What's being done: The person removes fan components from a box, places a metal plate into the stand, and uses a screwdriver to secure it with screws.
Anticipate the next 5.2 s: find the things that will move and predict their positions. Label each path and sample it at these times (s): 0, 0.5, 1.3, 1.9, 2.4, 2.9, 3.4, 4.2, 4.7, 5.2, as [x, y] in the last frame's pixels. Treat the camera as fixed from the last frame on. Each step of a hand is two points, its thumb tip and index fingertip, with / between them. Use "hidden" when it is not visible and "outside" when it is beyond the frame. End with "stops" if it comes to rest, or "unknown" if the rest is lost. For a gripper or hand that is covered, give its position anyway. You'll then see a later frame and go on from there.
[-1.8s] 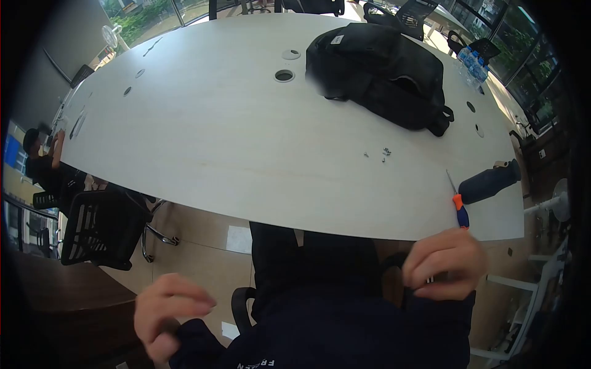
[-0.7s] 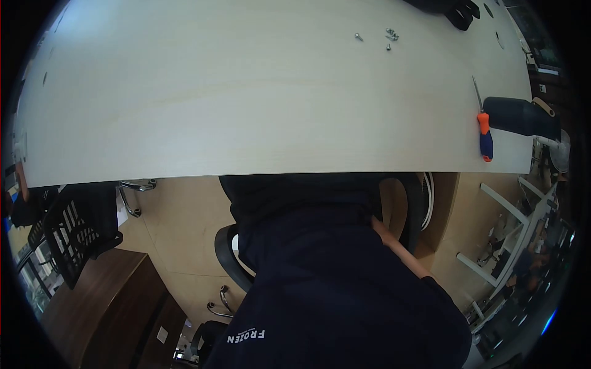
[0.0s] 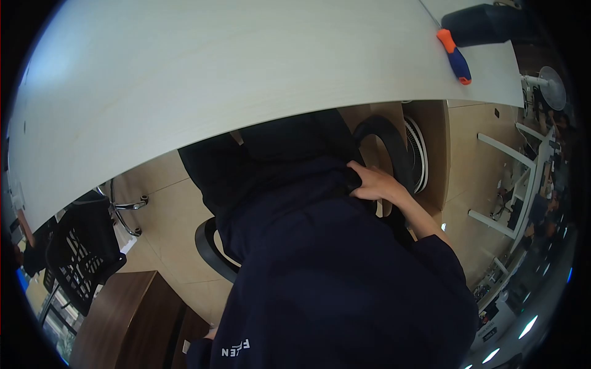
white round fan motor cover with locking nut and small parts: hidden [408, 91] [408, 91] [408, 91] [405, 87] [403, 85] [400, 82] [409, 95] stops
left hand: [237, 287]/[243, 278] [394, 335]/[404, 337] [429, 345]/[466, 334] outside [407, 264]/[407, 246] [359, 189]/[359, 184] [355, 191]/[353, 183] unknown
right hand: [354, 196]/[349, 165] [353, 207]/[354, 184] [430, 168]/[442, 161] [412, 154]/[424, 145] [408, 88]/[417, 84] [407, 82]/[403, 76] [404, 75]/[408, 64] [416, 82]/[411, 75] [409, 81]/[406, 79] [412, 87]/[409, 81]

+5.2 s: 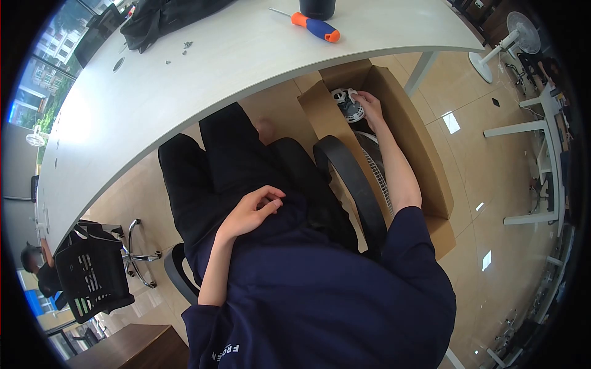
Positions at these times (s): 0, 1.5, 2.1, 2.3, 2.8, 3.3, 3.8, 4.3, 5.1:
white round fan motor cover with locking nut and small parts: [348, 105] [93, 225] [85, 115] [83, 109] [88, 110] [90, 111] stops
right hand: [353, 96]/[353, 93] [123, 157]/[130, 159] [96, 91]/[101, 96] [94, 84]/[101, 87] [92, 92]/[101, 91] [97, 89]/[102, 88] [132, 101]/[137, 88] [396, 112]/[403, 108] [393, 169]/[403, 154]

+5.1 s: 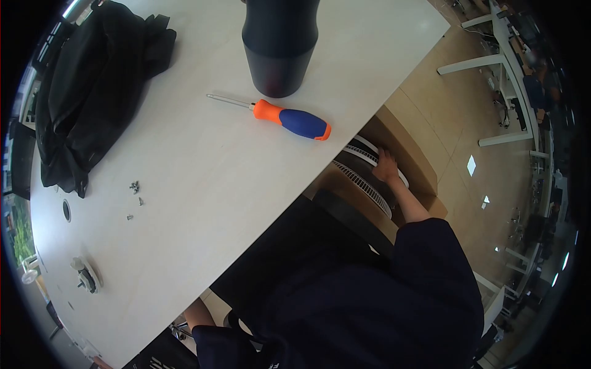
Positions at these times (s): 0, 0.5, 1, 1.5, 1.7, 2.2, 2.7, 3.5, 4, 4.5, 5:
white wire fan grilles: [362, 177] [359, 178] [373, 188] [373, 187] [372, 186] [374, 186] [377, 190] [452, 197] [491, 230] [332, 327] [195, 358]
left hand: [190, 246]/[182, 241] [199, 241]/[189, 235] [209, 233]/[184, 231] [233, 228]/[227, 223] [233, 230]/[229, 224] [233, 233]/[227, 225] [234, 232]/[227, 224] [298, 232]/[288, 221] [399, 265]/[398, 223] outside/[233, 359] outside
right hand: [377, 167]/[381, 148] [361, 182]/[371, 149] [372, 194]/[370, 156] [377, 173]/[379, 154] [378, 173]/[380, 158] [378, 171]/[378, 159] [389, 168]/[386, 159] [502, 159]/[500, 152] [568, 182]/[571, 159] [481, 238]/[470, 213] [187, 327]/[184, 316]

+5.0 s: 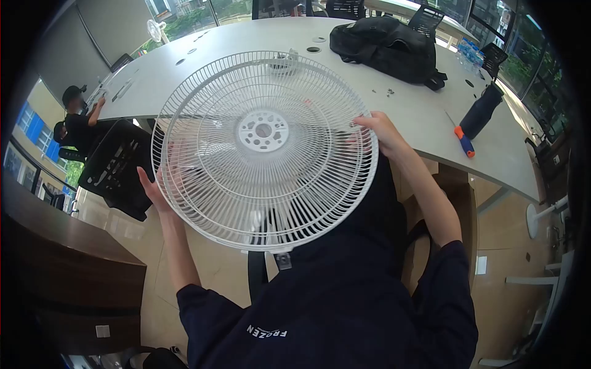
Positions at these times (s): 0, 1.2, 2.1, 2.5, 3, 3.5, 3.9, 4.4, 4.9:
white wire fan grilles: [263, 146] [205, 103] [213, 68] stops
white oval fan base with black underside: [455, 253] [455, 253] [455, 253] [436, 268] [435, 266] [455, 269] [496, 240] [457, 246] [367, 237]
left hand: [143, 165]/[173, 144] [145, 150]/[174, 144] [219, 128]/[247, 128] [337, 171]/[336, 172] [358, 189]/[358, 186] [364, 194]/[365, 191] [420, 214]/[421, 217] [401, 199]/[412, 207] [288, 190]/[306, 186]
right hand: [357, 118]/[351, 122] [251, 85]/[256, 96] [459, 216]/[460, 213] [444, 265]/[450, 264] [442, 269]/[448, 262] [479, 275]/[482, 268] [529, 256]/[535, 240] [511, 269]/[518, 247] [430, 261]/[432, 261]

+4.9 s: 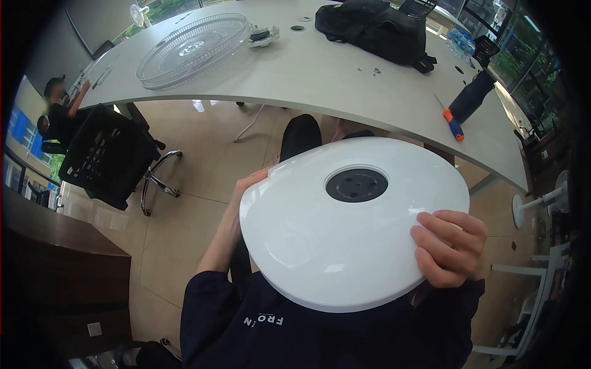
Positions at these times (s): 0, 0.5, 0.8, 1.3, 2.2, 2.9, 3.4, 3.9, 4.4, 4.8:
white oval fan base with black underside: [351, 221] [283, 193] [284, 195] [305, 163] [345, 137] [343, 182] [339, 233] [316, 247] [286, 153] [281, 137]
left hand: [267, 172]/[286, 168] [212, 188]/[222, 176] [212, 190]/[221, 178] [186, 176]/[214, 162] [282, 114]/[274, 116] [226, 155]/[254, 170] [241, 200]/[262, 198] [198, 221]/[221, 181] [184, 148]/[210, 133] [193, 140]/[217, 125]
right hand: [420, 249]/[423, 249] [352, 188]/[349, 179] [349, 189]/[349, 176] [410, 170]/[416, 152] [409, 152]/[415, 132] [444, 189]/[431, 178] [418, 208]/[409, 203] [426, 199]/[420, 167] [397, 102]/[374, 98] [375, 98]/[354, 101]

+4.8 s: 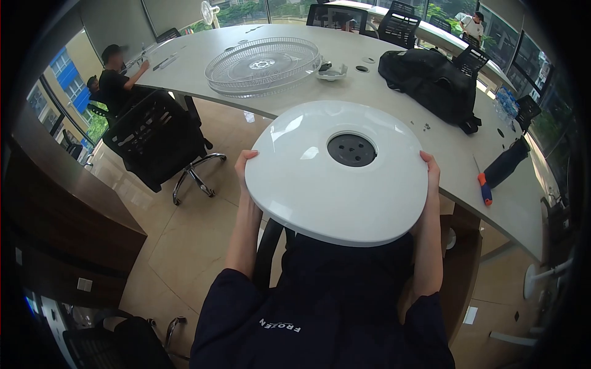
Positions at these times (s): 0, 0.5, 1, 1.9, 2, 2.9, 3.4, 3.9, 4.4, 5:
white oval fan base with black underside: [336, 173] [336, 158] [333, 153] [330, 149] [328, 147] [334, 125] [335, 119] [334, 116] [337, 108] [341, 104]
left hand: [254, 153]/[279, 146] [253, 138]/[274, 129] [275, 189]/[308, 176] [274, 173]/[303, 166] [275, 168]/[303, 161] [291, 141]/[312, 141] [294, 133]/[319, 134] [298, 130]/[320, 130] [301, 121]/[326, 128] [344, 172]/[355, 190]
right hand: [422, 155]/[403, 153] [414, 145]/[396, 141] [413, 142]/[396, 138] [407, 162]/[401, 152] [401, 171]/[399, 159] [384, 153]/[390, 143] [368, 159]/[395, 145] [372, 151]/[394, 140] [369, 153]/[387, 143] [363, 196]/[361, 194]

